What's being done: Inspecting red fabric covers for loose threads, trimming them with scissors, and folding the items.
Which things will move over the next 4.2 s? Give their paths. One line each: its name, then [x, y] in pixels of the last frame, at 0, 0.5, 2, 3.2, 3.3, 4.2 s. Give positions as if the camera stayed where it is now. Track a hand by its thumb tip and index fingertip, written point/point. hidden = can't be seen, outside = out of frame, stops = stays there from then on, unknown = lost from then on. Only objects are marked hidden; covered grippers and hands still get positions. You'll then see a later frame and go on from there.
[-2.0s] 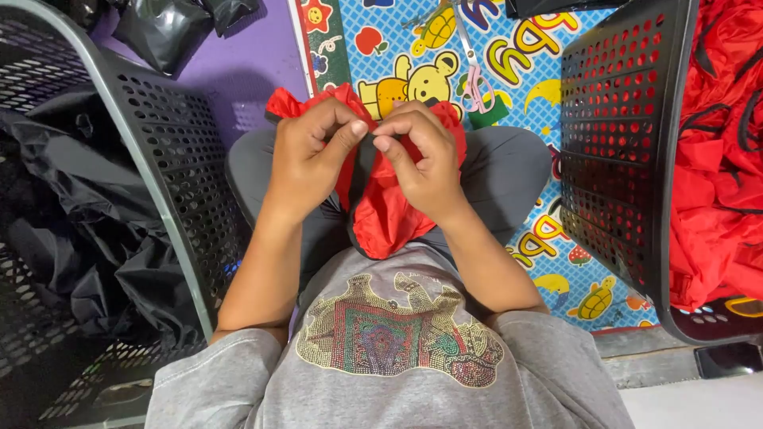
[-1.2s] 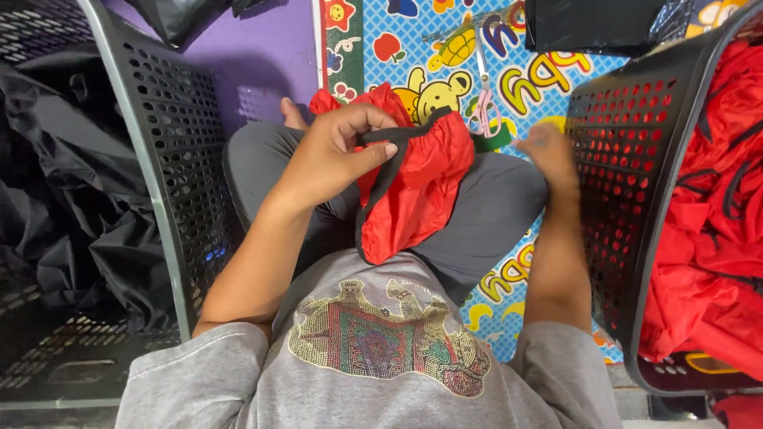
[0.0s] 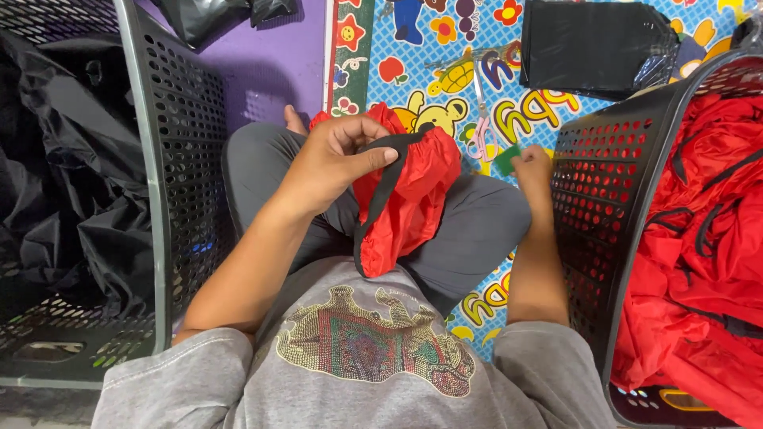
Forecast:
red fabric cover with black trim: [408, 185] [402, 187] [396, 186] [359, 131] [357, 136] [395, 195]
small green card: [508, 161] [471, 190] [471, 147] [371, 233] [371, 236] [473, 124]
left hand: [391, 159]/[390, 147] [390, 163]/[394, 147] [372, 152]/[378, 138] [338, 139]/[346, 160] [336, 138]/[346, 158] [368, 168]/[384, 156]
right hand: [518, 163]/[520, 160] [449, 154]/[483, 146] [484, 116]/[499, 112] [391, 196]/[392, 208] [394, 203]/[392, 208] [477, 119]/[483, 106]

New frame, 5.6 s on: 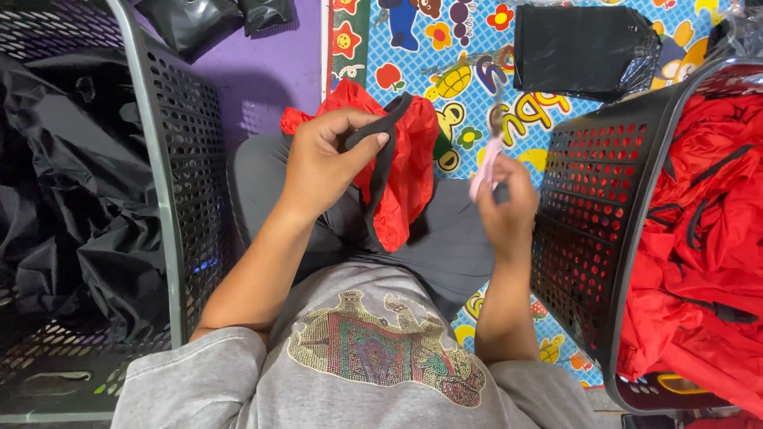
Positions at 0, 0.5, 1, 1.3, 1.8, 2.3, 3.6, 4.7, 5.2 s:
red fabric cover with black trim: [396, 161] [391, 168] [393, 162] [383, 162] [373, 118] [374, 118] [351, 116] [400, 150] [382, 136]
pink-handled scissors: [492, 145] [437, 193] [464, 191] [422, 206] [423, 203] [423, 204] [453, 204] [500, 159] [510, 138]
left hand: [383, 142]/[387, 124] [383, 146]/[386, 132] [380, 145]/[378, 130] [378, 141]/[373, 135] [373, 146]/[368, 140] [374, 147]/[369, 141] [366, 129]/[368, 153] [385, 159]/[400, 144] [389, 167]/[410, 159]
right hand: [483, 175]/[494, 158] [437, 229]/[457, 201] [458, 215]/[476, 204] [435, 231]/[461, 207] [441, 225]/[460, 206] [440, 232]/[457, 209] [479, 226]/[490, 217] [503, 174]/[510, 171] [490, 117]/[491, 107]

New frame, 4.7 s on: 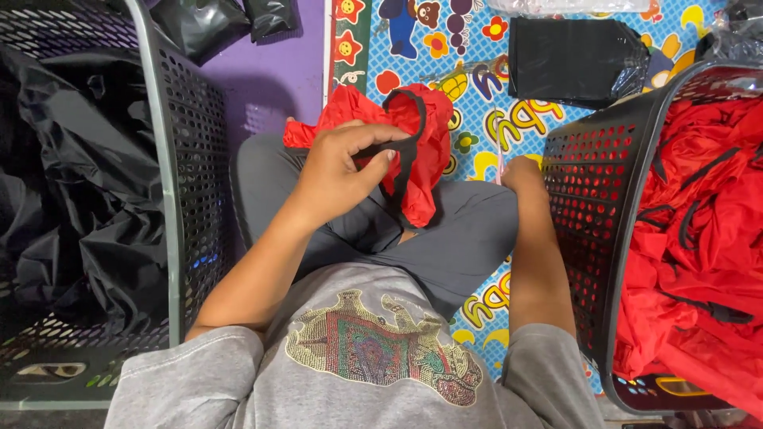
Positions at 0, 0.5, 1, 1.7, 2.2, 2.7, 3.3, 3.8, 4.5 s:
red fabric cover with black trim: [405, 143] [388, 129] [417, 181] [409, 184] [414, 187] [431, 175] [435, 169] [428, 162] [426, 150]
pink-handled scissors: [500, 161] [523, 137] stops
left hand: [390, 152]/[405, 137] [394, 160]/[415, 151] [380, 152]/[374, 149] [347, 134]/[346, 164] [361, 151]/[357, 171] [430, 171]/[432, 163] [411, 170]/[418, 168] [413, 173]/[419, 169] [418, 174]/[422, 168]
right hand: [502, 177]/[510, 174] [490, 118]/[491, 108] [497, 143]/[484, 150] [502, 149]/[489, 163] [464, 160]/[467, 175] [460, 148]/[445, 165] [492, 138]/[474, 141] [425, 166]/[425, 153] [414, 177]/[424, 151]

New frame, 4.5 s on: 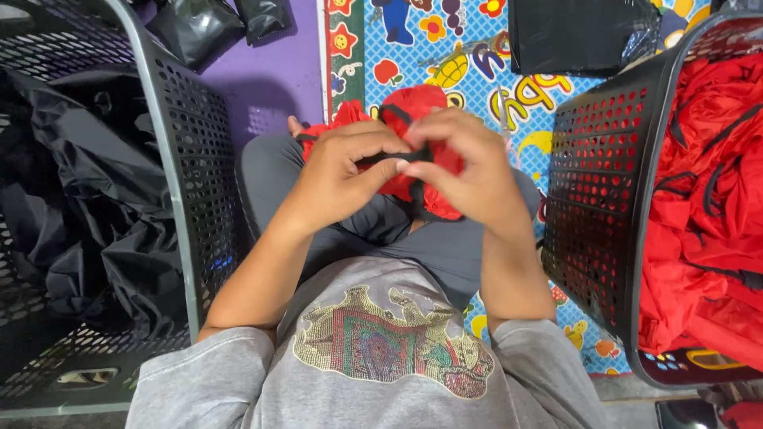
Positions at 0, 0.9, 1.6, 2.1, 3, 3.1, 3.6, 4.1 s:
red fabric cover with black trim: [411, 137] [399, 162] [402, 137] [404, 124] [414, 138] [417, 136] [408, 114] [393, 105]
left hand: [406, 163]/[408, 157] [310, 121]/[314, 148] [355, 161]/[375, 164] [347, 120]/[346, 145] [353, 128]/[345, 146] [371, 138]/[352, 147] [386, 138]/[394, 141] [390, 148]/[391, 134]
right hand: [402, 167]/[410, 138] [524, 120]/[519, 128] [441, 161]/[445, 124] [450, 144]/[446, 169] [471, 158]/[470, 186] [474, 156]/[471, 186] [415, 155]/[438, 165] [423, 149]/[422, 143]

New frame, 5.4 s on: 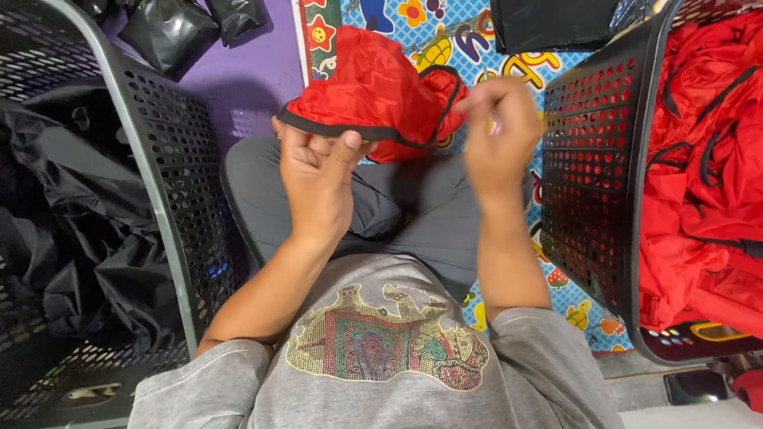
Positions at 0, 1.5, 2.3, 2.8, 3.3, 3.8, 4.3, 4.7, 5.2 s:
red fabric cover with black trim: [376, 98] [315, 112] [314, 102] [321, 102] [323, 105] [330, 101] [338, 108] [331, 114] [334, 114]
pink-handled scissors: hidden [519, 105] [432, 143] [433, 141] [447, 137] [430, 146] [429, 144] [458, 143] [456, 137]
left hand: [353, 138]/[328, 103] [297, 114]/[258, 80] [302, 126]/[262, 79] [307, 132]/[273, 79] [307, 133]/[274, 78] [311, 132]/[286, 80] [318, 136]/[299, 81] [309, 129]/[302, 91] [312, 134]/[309, 92]
right hand: [478, 97]/[469, 103] [513, 144]/[526, 135] [434, 178]/[453, 160] [447, 167]/[458, 162] [459, 159]/[465, 159] [441, 174]/[452, 165] [444, 169]/[453, 165] [461, 171]/[475, 163] [468, 167]/[489, 152]

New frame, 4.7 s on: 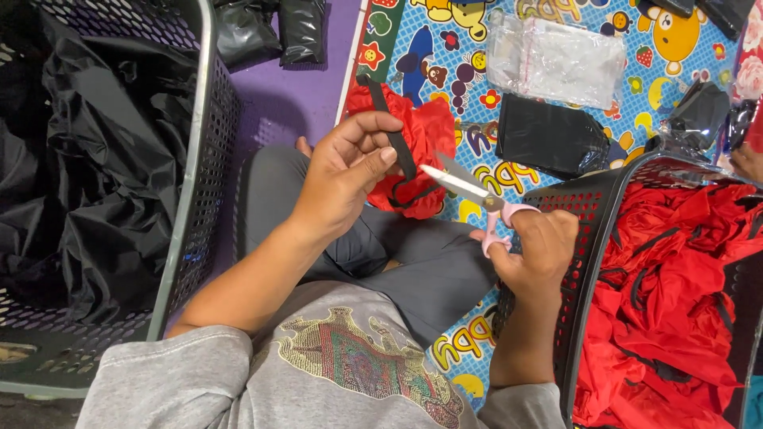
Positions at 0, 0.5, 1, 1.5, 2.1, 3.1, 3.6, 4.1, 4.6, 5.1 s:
pink-handled scissors: [490, 201] [487, 196] [491, 196] [492, 202] [486, 197] [476, 199] [497, 204] [476, 202] stops
left hand: [394, 151]/[396, 120] [397, 155]/[401, 123] [396, 158]/[401, 126] [397, 156]/[402, 122] [396, 157]/[401, 125] [398, 157]/[383, 120] stops
right hand: [491, 224]/[505, 220] [496, 222]/[515, 215] [507, 216]/[518, 215] [504, 223]/[518, 218] [501, 220]/[510, 220] [483, 231]/[499, 224] [499, 226]/[511, 223] [484, 230]/[496, 224] [489, 233]/[493, 225] [482, 232]/[494, 226]

